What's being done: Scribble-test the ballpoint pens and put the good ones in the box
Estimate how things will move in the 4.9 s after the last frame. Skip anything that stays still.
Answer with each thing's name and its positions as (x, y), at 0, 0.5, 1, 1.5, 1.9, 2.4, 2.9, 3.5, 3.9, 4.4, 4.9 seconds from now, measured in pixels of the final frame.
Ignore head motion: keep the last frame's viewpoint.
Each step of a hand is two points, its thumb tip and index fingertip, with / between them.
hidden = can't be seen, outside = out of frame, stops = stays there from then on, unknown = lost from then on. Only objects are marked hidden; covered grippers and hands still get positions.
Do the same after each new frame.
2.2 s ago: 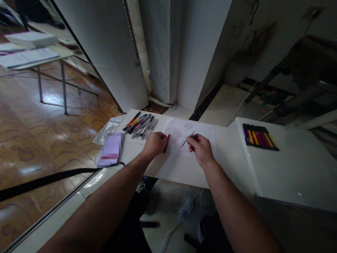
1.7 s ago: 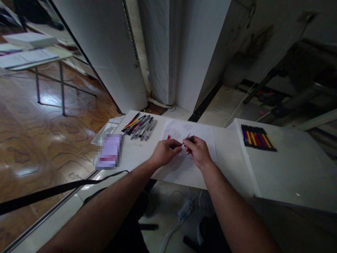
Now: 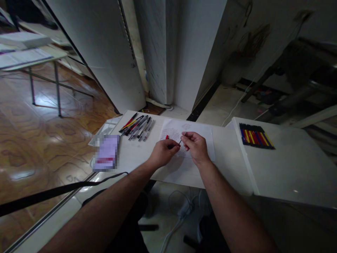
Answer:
thin pen ink refill: (181, 141) (181, 142) (178, 137) (168, 131) (168, 132) (180, 140) (179, 143) (170, 147) stops
left hand: (179, 147)/(179, 148) (178, 148)/(180, 149) (175, 145)/(176, 146) (168, 140)/(170, 141) (167, 140)/(168, 142) (175, 148)/(175, 148) (163, 141)/(164, 142) (157, 147)/(161, 143) (158, 147)/(162, 144) (158, 148)/(162, 145) (160, 147)/(161, 147)
right hand: (182, 137)/(183, 134) (184, 136)/(184, 133) (188, 134)/(189, 129) (177, 145)/(178, 140) (180, 148)/(180, 143) (177, 141)/(178, 144) (178, 142)/(178, 142) (195, 147)/(196, 141) (195, 148)/(196, 143) stops

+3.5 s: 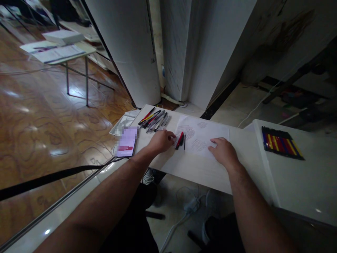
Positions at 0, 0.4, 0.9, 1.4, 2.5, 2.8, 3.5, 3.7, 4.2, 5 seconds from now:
left hand: (173, 141)/(176, 138) (174, 142)/(177, 139) (174, 142)/(176, 140) (175, 142)/(176, 142) (176, 141)/(177, 140) (177, 141)/(177, 140) (173, 137)/(175, 135) (177, 138)/(177, 137) (180, 144)/(180, 142) (182, 144)/(179, 140)
right hand: (210, 146)/(211, 140) (210, 147)/(211, 142) (210, 146)/(210, 141) (211, 148)/(210, 143) (209, 147)/(210, 141) (208, 147)/(209, 141) (203, 146)/(201, 141) (194, 151)/(188, 147) (188, 154)/(183, 150) (189, 153)/(185, 148)

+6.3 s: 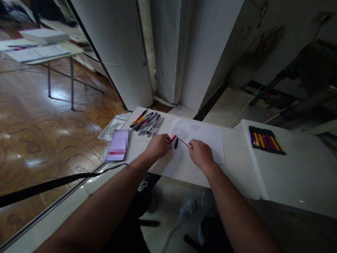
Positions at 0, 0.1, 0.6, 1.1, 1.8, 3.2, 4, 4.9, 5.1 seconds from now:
red pen barrel: (173, 139) (173, 139) (173, 138) (173, 134) (177, 137) (179, 140) (180, 140) (173, 136) (173, 136)
thin pen ink refill: (184, 142) (184, 142) (185, 142) (186, 141) (198, 132) (191, 135) (191, 136) (179, 130) (179, 130)
left hand: (170, 145)/(170, 142) (170, 145)/(170, 142) (170, 144)/(170, 140) (171, 140)/(170, 140) (173, 141)/(175, 140) (175, 142)/(179, 143) (175, 143)/(178, 143) (170, 141)/(172, 142) (170, 141)/(172, 142)
right hand: (192, 147)/(189, 145) (191, 147)/(189, 145) (190, 145)/(188, 144) (190, 145)/(187, 144) (193, 135)/(196, 134) (191, 135)/(193, 135) (190, 135)/(192, 136) (180, 149)/(176, 146) (181, 148)/(178, 147)

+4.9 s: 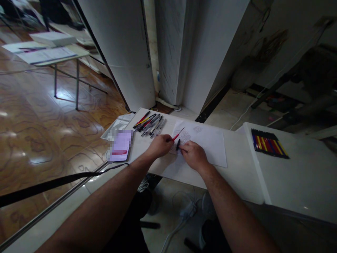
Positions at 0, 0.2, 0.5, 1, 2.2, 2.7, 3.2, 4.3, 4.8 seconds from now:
thin pen ink refill: (181, 131) (181, 131) (181, 132) (182, 131) (184, 134) (185, 133) (187, 134) (191, 137) (191, 137)
right hand: (182, 150)/(178, 148) (183, 150)/(180, 149) (182, 150)/(179, 149) (181, 151)/(178, 146) (187, 148)/(187, 145) (193, 147)/(192, 145) (197, 142)/(193, 140) (202, 133)/(203, 132) (202, 133)/(203, 132)

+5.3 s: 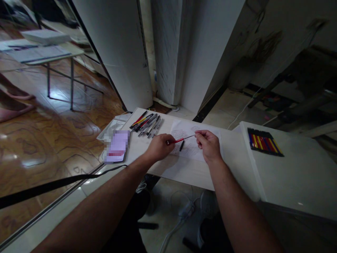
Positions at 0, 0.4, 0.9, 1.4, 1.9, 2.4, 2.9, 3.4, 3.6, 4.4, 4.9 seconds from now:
right hand: (196, 134)/(196, 133) (194, 135)/(194, 134) (191, 136)/(192, 136) (191, 135)/(192, 137) (191, 135)/(193, 137) (191, 135)/(191, 134) (189, 136)/(191, 137) (195, 132)/(197, 133) (188, 136)/(190, 136) (185, 138)/(186, 139) (184, 138)/(187, 139)

